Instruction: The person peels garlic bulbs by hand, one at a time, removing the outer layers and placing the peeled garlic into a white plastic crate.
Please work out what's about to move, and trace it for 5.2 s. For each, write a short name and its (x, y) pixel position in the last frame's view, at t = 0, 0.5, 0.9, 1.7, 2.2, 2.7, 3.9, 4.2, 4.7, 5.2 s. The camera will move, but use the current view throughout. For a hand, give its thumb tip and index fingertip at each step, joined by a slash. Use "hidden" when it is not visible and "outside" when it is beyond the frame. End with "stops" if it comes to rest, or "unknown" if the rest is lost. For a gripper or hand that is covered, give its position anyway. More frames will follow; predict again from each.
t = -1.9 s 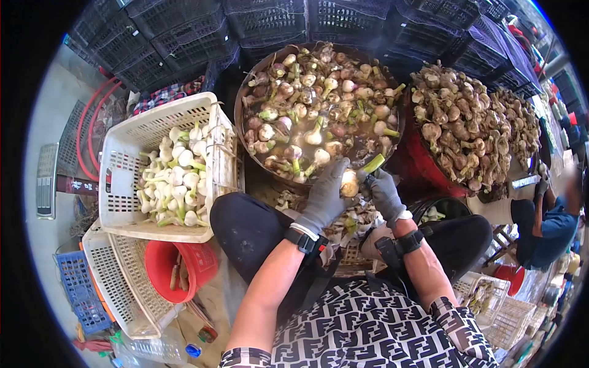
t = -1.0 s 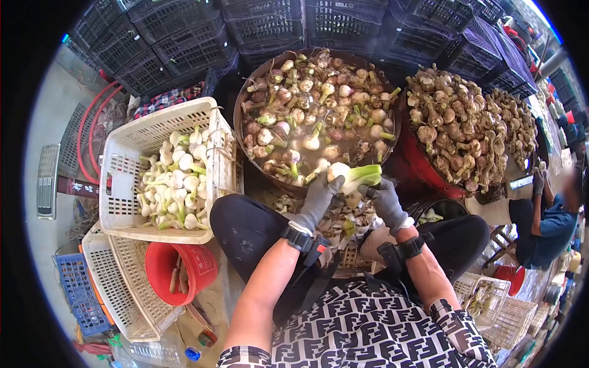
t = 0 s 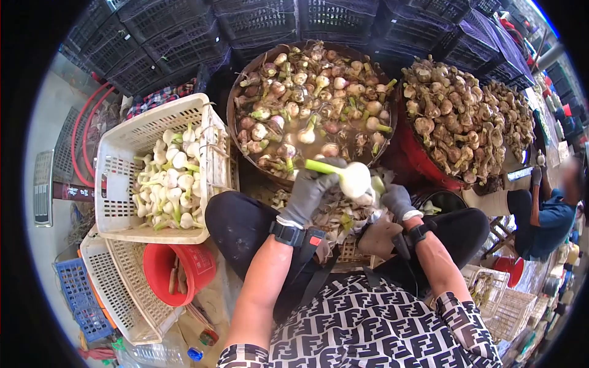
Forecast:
garlic bulb with green stem: (353, 179) (371, 179) hidden hidden hidden hidden hidden hidden hidden hidden
garlic bulb with thick stem: (329, 150) (329, 150) (329, 150) (345, 168) (344, 176) (345, 179) (343, 202) (356, 192) (356, 184) (381, 183)
left hand: (341, 180)/(345, 170) (349, 180)/(352, 170) (309, 155)/(309, 147) (352, 186)/(338, 150) (351, 183)/(342, 166) (341, 173)/(347, 170) (341, 195)/(333, 187) (341, 193)/(343, 177) (349, 199)/(355, 186) (326, 171)/(327, 170)
right hand: (384, 194)/(384, 192) (371, 192)/(368, 167) (374, 162)/(370, 156) (366, 158)/(354, 162) (360, 174)/(356, 169) (359, 180)/(357, 175) (389, 181)/(386, 176) (390, 199)/(392, 196) (359, 192)/(356, 172) (389, 192)/(382, 169)

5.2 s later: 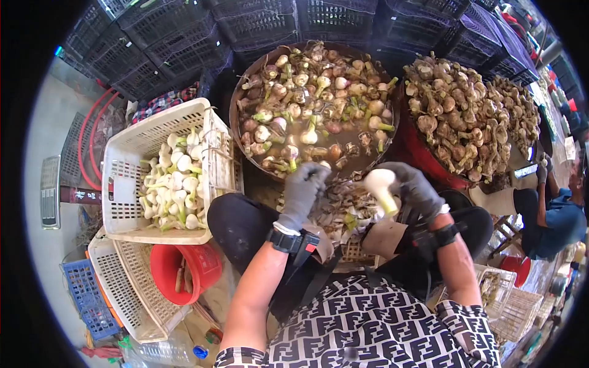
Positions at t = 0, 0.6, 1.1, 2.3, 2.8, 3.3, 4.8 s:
garlic bulb with short stem: (365, 140) (352, 148) (343, 165) (339, 177) (339, 171) (343, 174) hidden
left hand: (325, 172)/(326, 171) (305, 155)/(310, 152) (346, 178)/(326, 148) (334, 172)/(328, 166) (330, 166)/(323, 165) (326, 172)/(326, 165) (315, 168)/(316, 159)
right hand: (388, 192)/(381, 169) (352, 157)/(348, 152) (353, 145)/(352, 150) (348, 183)/(345, 173) (361, 184)/(357, 172) (393, 175)/(390, 170) (408, 170)/(415, 162)

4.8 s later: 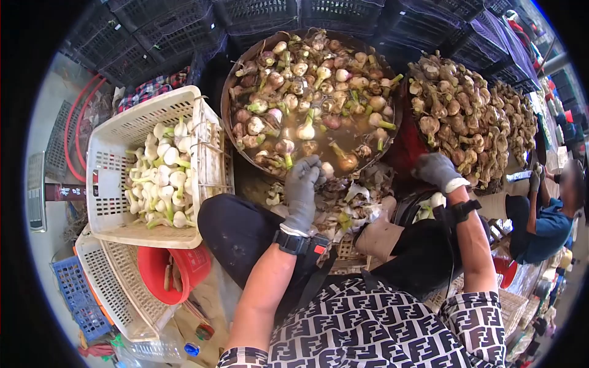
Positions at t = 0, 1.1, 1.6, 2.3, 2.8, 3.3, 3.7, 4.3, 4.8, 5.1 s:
garlic bulb with pale stem: (346, 160) (345, 178) (345, 181) (341, 185) (348, 195) (357, 197) (353, 202) (350, 204) (346, 199) (404, 186)
left hand: (315, 169)/(316, 158) (354, 195)/(339, 162) (331, 174)/(347, 170) (324, 174)/(338, 173) (335, 182)/(343, 181) (349, 192)/(344, 183) (338, 208)/(341, 197) (336, 205)/(338, 196) (332, 202)/(335, 192) (363, 197)/(363, 180)
right hand: (411, 175)/(417, 166) (358, 174)/(357, 176) (360, 187)/(359, 177) (360, 190)/(360, 177) (370, 189)/(367, 182) (377, 185)/(376, 176) (388, 190)/(387, 176) (379, 190)/(378, 186) (385, 200)/(382, 180) (405, 198)/(402, 178)

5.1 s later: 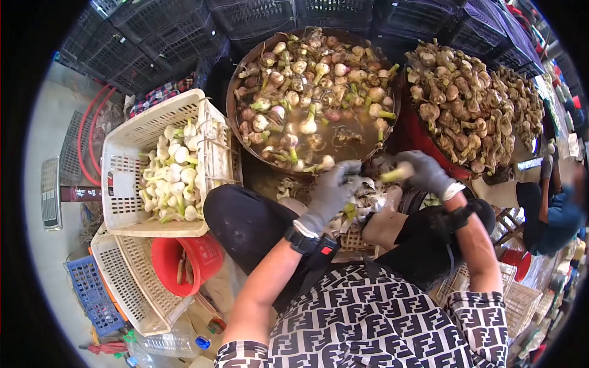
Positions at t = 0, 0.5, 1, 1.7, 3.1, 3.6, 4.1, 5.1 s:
lobed garlic bulb: (344, 135) (344, 135) (344, 166) (345, 174) (340, 175) (341, 168) (353, 180) (323, 171)
left hand: (358, 181)/(358, 165) (312, 158)/(314, 149) (345, 178)/(333, 144) (354, 189)/(343, 160) (331, 162)/(327, 161) (330, 161)/(330, 157) (346, 178)/(347, 172) (320, 165)/(331, 164)
right hand: (404, 183)/(401, 163) (352, 138)/(353, 130) (353, 160)/(351, 155) (359, 170)/(358, 171) (358, 186)/(354, 177) (373, 172)/(373, 158) (374, 171)/(376, 167) (370, 169)/(367, 163)

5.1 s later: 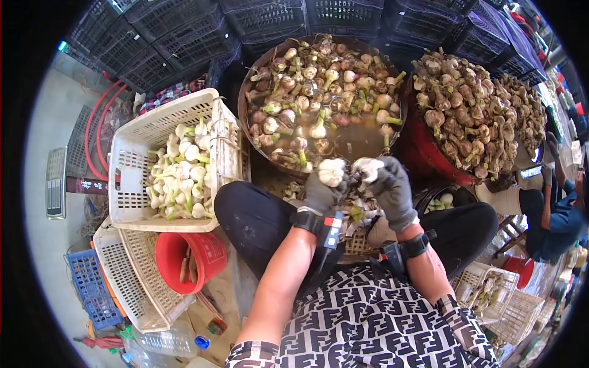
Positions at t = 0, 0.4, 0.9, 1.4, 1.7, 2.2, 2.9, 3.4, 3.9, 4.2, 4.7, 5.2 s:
lobed garlic bulb: (332, 172) (307, 160) (195, 138) hidden hidden hidden hidden hidden hidden hidden hidden hidden
garlic bulb with long green stem: hidden (336, 164) (326, 162) (332, 158) (343, 173) (348, 173) (343, 170) (355, 177) (332, 160) (392, 168) hidden hidden
garlic bulb with pale green stem: (322, 146) (322, 146) (322, 146) (322, 146) (322, 146) (322, 146) (322, 146) (322, 146) (322, 146) (322, 146) (322, 146) (340, 152)
left hand: (330, 166)/(340, 165) (297, 151)/(307, 146) (233, 134)/(254, 116) (336, 153)/(321, 138) (355, 185)/(345, 154) (358, 185)/(349, 156) (333, 157)/(338, 162) (344, 166)/(344, 163) (317, 159)/(320, 158) (353, 166)/(354, 162) (272, 136)/(277, 129) (336, 157)/(322, 131)
right hand: (379, 169)/(376, 163) (384, 175)/(383, 162) (329, 164)/(325, 161) (350, 148)/(350, 147) (357, 172)/(357, 168) (365, 182)/(360, 174) (371, 175)/(365, 166) (384, 186)/(388, 175) (394, 185)/(396, 168) (399, 178)/(394, 160) (328, 152)/(334, 149) (358, 149)/(356, 152)

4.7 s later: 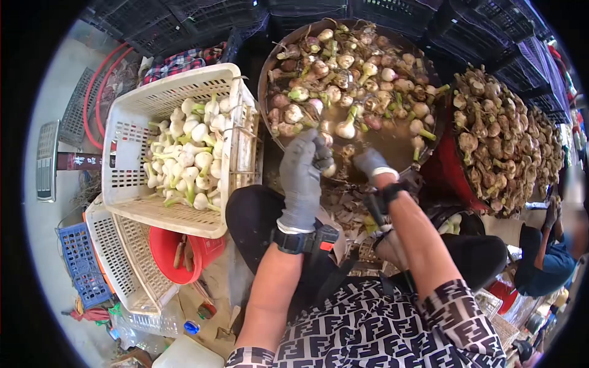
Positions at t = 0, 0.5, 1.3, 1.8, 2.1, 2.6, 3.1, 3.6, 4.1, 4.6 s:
garlic bulb with pale green stem: (348, 153) (374, 167) (384, 188) (379, 178) (379, 182) (381, 170) (420, 196) hidden hidden hidden
garlic bulb with green stem: hidden hidden hidden hidden hidden hidden hidden hidden (378, 151) (391, 190)
left hand: (307, 142)/(313, 133) (375, 177)/(364, 144) (388, 202)/(386, 171) (372, 174)/(374, 176) (370, 169)/(366, 172) (359, 168)/(367, 160) (399, 197)/(396, 186) (285, 132)/(295, 119) (351, 151)/(349, 136) (391, 207)/(395, 173)
right hand: (355, 157)/(361, 154) (394, 167)/(391, 169) (398, 194)/(395, 195) (394, 197)/(392, 189) (397, 201)/(392, 195) (448, 211)/(452, 206) (421, 203)/(422, 183) (361, 154)/(363, 149) (384, 160)/(382, 151) (397, 183)/(396, 184)

